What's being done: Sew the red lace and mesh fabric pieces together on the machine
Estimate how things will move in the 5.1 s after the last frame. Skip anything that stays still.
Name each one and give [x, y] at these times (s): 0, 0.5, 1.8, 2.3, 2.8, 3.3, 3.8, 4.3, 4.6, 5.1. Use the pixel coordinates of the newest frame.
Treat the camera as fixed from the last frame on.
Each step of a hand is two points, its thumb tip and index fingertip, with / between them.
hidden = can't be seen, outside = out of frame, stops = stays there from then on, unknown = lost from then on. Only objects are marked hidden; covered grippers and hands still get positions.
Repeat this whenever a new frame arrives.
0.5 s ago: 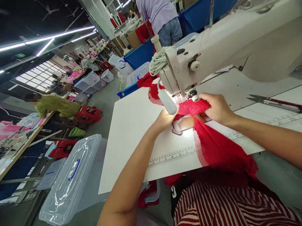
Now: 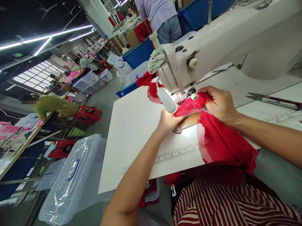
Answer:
red lace and mesh fabric: [208, 124] [206, 124] [201, 127] stops
left hand: [185, 115]/[182, 112] [179, 112]/[180, 116] [197, 134]/[189, 119] [195, 134]/[188, 119] [194, 133]/[187, 117] [191, 128]/[186, 117] [196, 132]/[185, 114] [196, 134]/[185, 115] [194, 133]/[184, 114] [187, 124]/[181, 114]

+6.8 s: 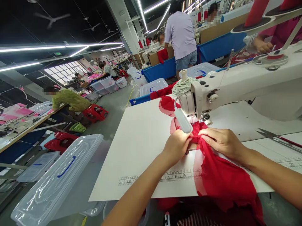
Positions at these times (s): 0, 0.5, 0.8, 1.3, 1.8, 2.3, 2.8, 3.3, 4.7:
left hand: [191, 138]/[193, 144] [197, 139]/[195, 142] [192, 134]/[189, 142] [190, 139]/[190, 142] [188, 140]/[189, 148] [192, 143]/[195, 142] [208, 161]/[197, 140] [209, 163]/[197, 140] [210, 161]/[197, 136]
right hand: [203, 135]/[199, 137] [205, 135]/[202, 137] [213, 130]/[203, 131] [205, 132]/[201, 134] [207, 133]/[200, 136] [208, 131]/[207, 140] [210, 133]/[207, 140] [209, 133]/[207, 139] unknown

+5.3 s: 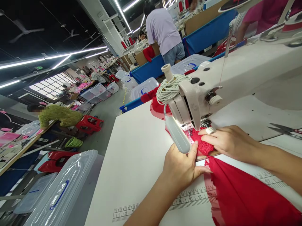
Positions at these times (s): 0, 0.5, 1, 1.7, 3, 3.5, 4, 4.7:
red lace and mesh fabric: [224, 172] [224, 173] [228, 173] [223, 173] [225, 176] [225, 177] [227, 178] [227, 175]
left hand: [216, 173]/[195, 143] [202, 159]/[197, 148] [191, 146]/[199, 145] [199, 154]/[201, 151] [223, 178]/[200, 145] [224, 182]/[199, 145] [218, 174]/[196, 142] [223, 176]/[198, 140]
right hand: [208, 140]/[208, 145] [213, 142]/[212, 150] [201, 142]/[206, 149] [210, 146]/[212, 154] [209, 143]/[212, 150] [210, 139]/[212, 147] [207, 137]/[207, 143] [214, 144]/[196, 143]

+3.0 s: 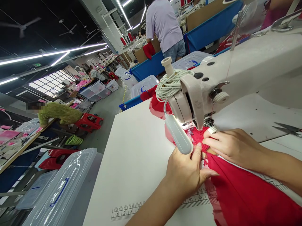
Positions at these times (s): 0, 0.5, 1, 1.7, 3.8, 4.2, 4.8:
left hand: [225, 179]/[200, 144] [226, 183]/[200, 145] [220, 175]/[197, 141] [225, 177]/[199, 139] [193, 156]/[198, 150] [191, 155]/[199, 144] [190, 156]/[197, 142]
right hand: [210, 143]/[213, 149] [211, 138]/[213, 146] [208, 136]/[208, 142] [215, 143]/[197, 143] [211, 139]/[203, 144] unknown

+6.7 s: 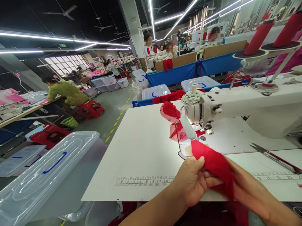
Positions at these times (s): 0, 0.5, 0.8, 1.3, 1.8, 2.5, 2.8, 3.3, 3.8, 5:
red lace and mesh fabric: [220, 168] [218, 170] [209, 173] [212, 173] [218, 174] [211, 170] [211, 169] [212, 170] [212, 169] [212, 167]
left hand: [206, 156]/[214, 156] [197, 176]/[200, 182] [209, 154]/[203, 160] [203, 161]/[199, 153] [205, 153]/[204, 162] [192, 149]/[194, 148] [190, 149]/[193, 146] [190, 149]/[192, 146] [190, 148]/[193, 146] [198, 153]/[194, 155]
right hand: [216, 154]/[209, 161] [227, 165]/[227, 165] [224, 175]/[217, 175] [216, 153]/[218, 153] [203, 146]/[195, 146] [206, 146]/[194, 143] [207, 146]/[196, 145] [206, 146]/[197, 146] [207, 142]/[197, 143] [209, 149]/[198, 149]

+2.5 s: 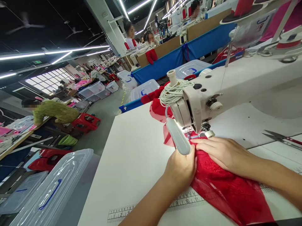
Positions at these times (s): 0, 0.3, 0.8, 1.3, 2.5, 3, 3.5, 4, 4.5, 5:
red lace and mesh fabric: [222, 182] [221, 180] [223, 180] [223, 180] [223, 179] [222, 178] [222, 178] [223, 176] [222, 175] [221, 174]
left hand: [193, 156]/[196, 152] [191, 156]/[194, 150] [191, 155]/[193, 150] [190, 154]/[193, 151] [201, 163]/[197, 164] [217, 184]/[200, 151] [216, 183]/[200, 151] [209, 173]/[196, 147] [205, 165]/[197, 150] [214, 179]/[198, 149]
right hand: [209, 148]/[194, 147] [210, 148]/[197, 149] [210, 147]/[198, 148] [209, 143]/[197, 145] [214, 154]/[200, 155] [217, 157]/[205, 161] [217, 155]/[203, 158] [216, 149]/[201, 151] [214, 150]/[198, 149] [214, 149]/[198, 149]

